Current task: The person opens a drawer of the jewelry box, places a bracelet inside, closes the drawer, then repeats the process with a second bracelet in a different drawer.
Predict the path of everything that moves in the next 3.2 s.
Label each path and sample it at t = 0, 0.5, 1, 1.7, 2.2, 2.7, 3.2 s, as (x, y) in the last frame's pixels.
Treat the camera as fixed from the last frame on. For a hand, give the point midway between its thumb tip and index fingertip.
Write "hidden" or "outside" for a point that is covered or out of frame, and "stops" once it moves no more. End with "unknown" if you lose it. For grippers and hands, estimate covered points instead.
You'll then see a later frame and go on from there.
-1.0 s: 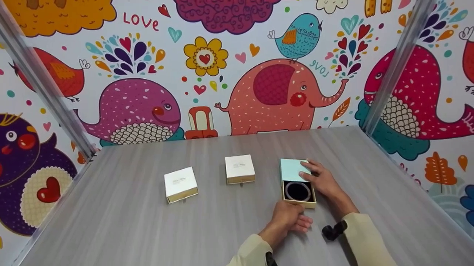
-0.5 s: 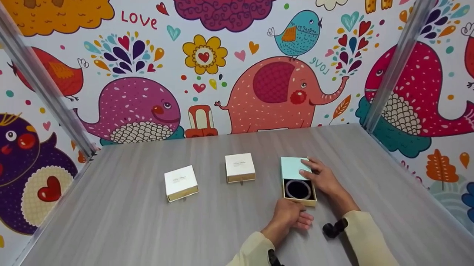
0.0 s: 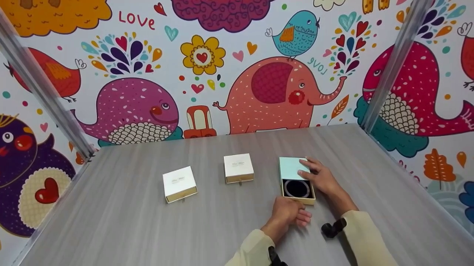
cream drawer of mint jewelry box: (298, 192) (298, 190) (297, 189) (297, 187) (297, 186) stops
left hand: (305, 212) (305, 209) (302, 204) (302, 200) (300, 197) (298, 195) (297, 193)

